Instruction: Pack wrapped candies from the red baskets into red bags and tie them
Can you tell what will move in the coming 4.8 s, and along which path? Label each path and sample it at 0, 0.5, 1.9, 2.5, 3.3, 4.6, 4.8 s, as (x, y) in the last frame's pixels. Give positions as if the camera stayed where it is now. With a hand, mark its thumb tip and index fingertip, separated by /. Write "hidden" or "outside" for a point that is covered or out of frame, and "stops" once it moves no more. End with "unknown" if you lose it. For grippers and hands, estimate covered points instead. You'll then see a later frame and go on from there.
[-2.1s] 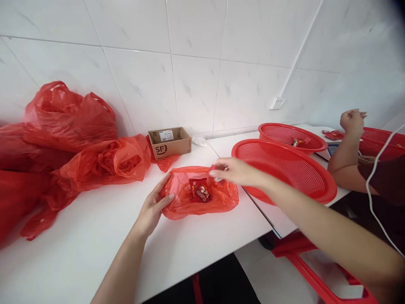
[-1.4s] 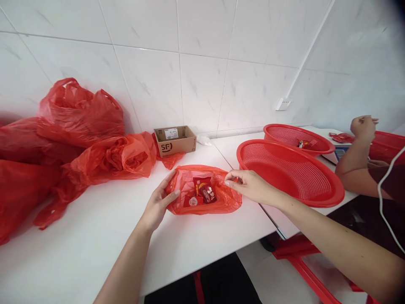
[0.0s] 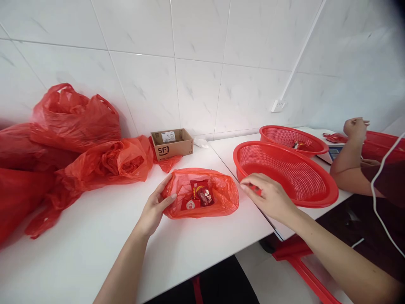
red plastic bag: (200, 193) (200, 194) (200, 194) (199, 197) (200, 195) (188, 198) (184, 207)
red perforated basket: (285, 173) (285, 175) (290, 179) (274, 165) (248, 156) stops
left hand: (176, 192)/(172, 174) (177, 193)/(173, 175) (177, 193)/(173, 175) (179, 193)/(174, 176) (178, 193)/(171, 173) (136, 183)/(135, 161) (145, 200)/(147, 178)
right hand: (244, 186)/(241, 188) (264, 194)/(262, 184) (262, 208)/(256, 195) (265, 214)/(253, 204) (234, 196)/(233, 183) (231, 174)/(234, 169) (223, 196)/(216, 191)

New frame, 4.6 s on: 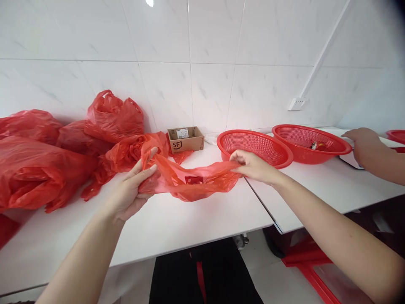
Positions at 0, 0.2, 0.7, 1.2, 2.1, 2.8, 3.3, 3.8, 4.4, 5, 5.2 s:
red plastic bag: (192, 180) (189, 188) (192, 193) (205, 183) (203, 196) (192, 199) (187, 194) (198, 192) (198, 194) (197, 196) (195, 190)
left hand: (154, 163)/(153, 148) (159, 177)/(161, 163) (194, 196)/(196, 199) (200, 198)/(200, 197) (162, 159)/(167, 161) unknown
right hand: (231, 165)/(234, 161) (222, 182)/(217, 179) (214, 178)/(212, 192) (238, 175)/(240, 167) (237, 143)/(234, 141) (198, 236)/(194, 211) (206, 208)/(203, 198) (211, 199)/(212, 190) (209, 212)/(208, 195) (211, 156)/(215, 153) (216, 138)/(215, 133)

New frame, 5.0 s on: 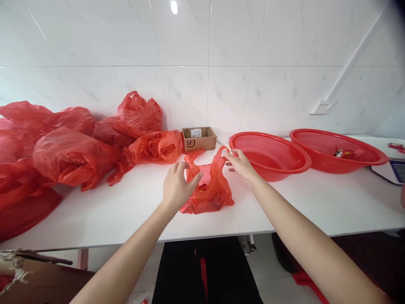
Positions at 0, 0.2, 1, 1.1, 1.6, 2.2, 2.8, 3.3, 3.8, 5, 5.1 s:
red plastic bag: (208, 189) (206, 182) (199, 178) (196, 183) (198, 189) (200, 183) (198, 200) (202, 201) (203, 205) (206, 208) (206, 208)
left hand: (200, 173)/(191, 172) (181, 148)/(179, 153) (166, 123)/(177, 120) (185, 130)/(192, 121) (201, 133)/(199, 149) (191, 160)/(195, 158) (177, 169)/(176, 177) (177, 188)/(179, 196) (191, 195)/(193, 192) (195, 209)/(200, 198) (195, 210)/(200, 198)
right hand: (224, 153)/(228, 150) (230, 136)/(229, 131) (227, 109)/(224, 103) (217, 112)/(214, 107) (205, 140)/(189, 129) (202, 147)/(192, 146) (225, 168)/(226, 172) (234, 165)/(234, 171) (218, 199)/(224, 177) (218, 197)/(216, 197) (220, 196)/(216, 195)

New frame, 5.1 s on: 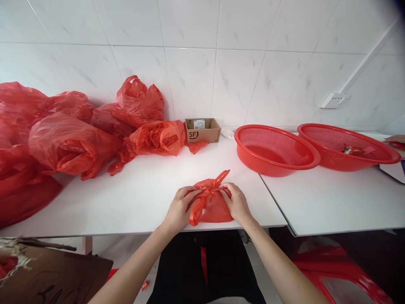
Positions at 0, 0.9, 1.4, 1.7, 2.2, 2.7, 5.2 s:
red plastic bag: (209, 202) (213, 193) (211, 197) (209, 198) (213, 199) (212, 203) hidden
left hand: (198, 203)/(203, 191) (198, 199)/(211, 197) (200, 189)/(204, 187) (205, 191)/(208, 188) (197, 184)/(202, 189) (184, 184)/(191, 188) (124, 161)/(120, 158)
right hand: (224, 190)/(220, 189) (215, 163)/(214, 169) (224, 173)/(222, 181) (213, 180)/(217, 177) (227, 161)/(222, 164) (237, 151)/(231, 157) (226, 198)/(221, 198)

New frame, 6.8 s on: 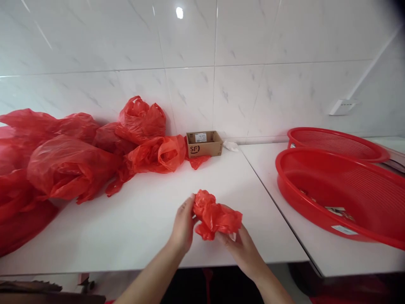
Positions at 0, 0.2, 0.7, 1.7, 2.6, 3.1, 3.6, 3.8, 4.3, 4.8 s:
red plastic bag: (215, 216) (220, 215) (216, 211) (195, 208) (215, 194) (204, 204) (212, 219) (215, 232) (213, 213) (228, 229)
red perforated basket: (345, 194) (345, 194) (345, 194) (345, 194) (345, 194) (345, 194) (358, 194) (346, 194) (329, 194) (329, 194)
left hand: (196, 193)/(201, 206) (188, 197)/(195, 202) (160, 196)/(160, 196) (174, 199)/(181, 190) (203, 204)/(201, 203) (173, 191)/(181, 182) (185, 206)/(187, 198) (196, 207)/(195, 196) (196, 201)/(190, 188) (204, 207)/(200, 194)
right hand: (219, 227)/(217, 209) (247, 212)/(242, 210) (271, 205)/(273, 214) (214, 221)/(205, 217) (209, 214)/(203, 200) (222, 219)/(217, 202) (319, 218)/(315, 196) (293, 202)/(289, 189) unknown

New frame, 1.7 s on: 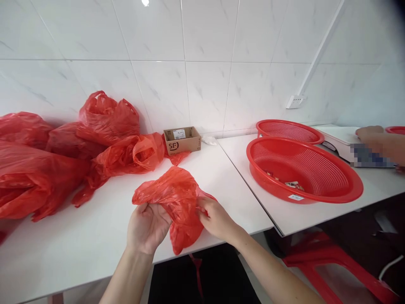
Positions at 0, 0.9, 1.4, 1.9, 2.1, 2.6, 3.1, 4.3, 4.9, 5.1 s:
red plastic bag: (175, 201) (196, 186) (186, 197) (194, 209) (197, 220) (194, 203) (208, 214) (209, 210) stops
red perforated basket: (302, 171) (302, 171) (302, 171) (300, 168) (293, 169) (282, 171) stops
gold and red wrapped candy: hidden hidden hidden hidden hidden hidden (271, 148) (216, 201) stops
red and white wrapped candy: hidden hidden hidden hidden hidden hidden (275, 187) (268, 183) (204, 213) (204, 213)
left hand: (154, 196)/(159, 185) (184, 196)/(183, 196) (153, 190)/(162, 180) (167, 202)/(168, 194) (177, 200)/(176, 191) (176, 195)/(171, 184) (184, 199)/(181, 188) (165, 218)/(160, 202) (182, 220)/(182, 209) (179, 220)/(178, 207)
right hand: (195, 210)/(187, 208) (191, 204)/(184, 193) (203, 207)/(198, 193) (277, 191)/(275, 175) (259, 182)/(256, 172) unknown

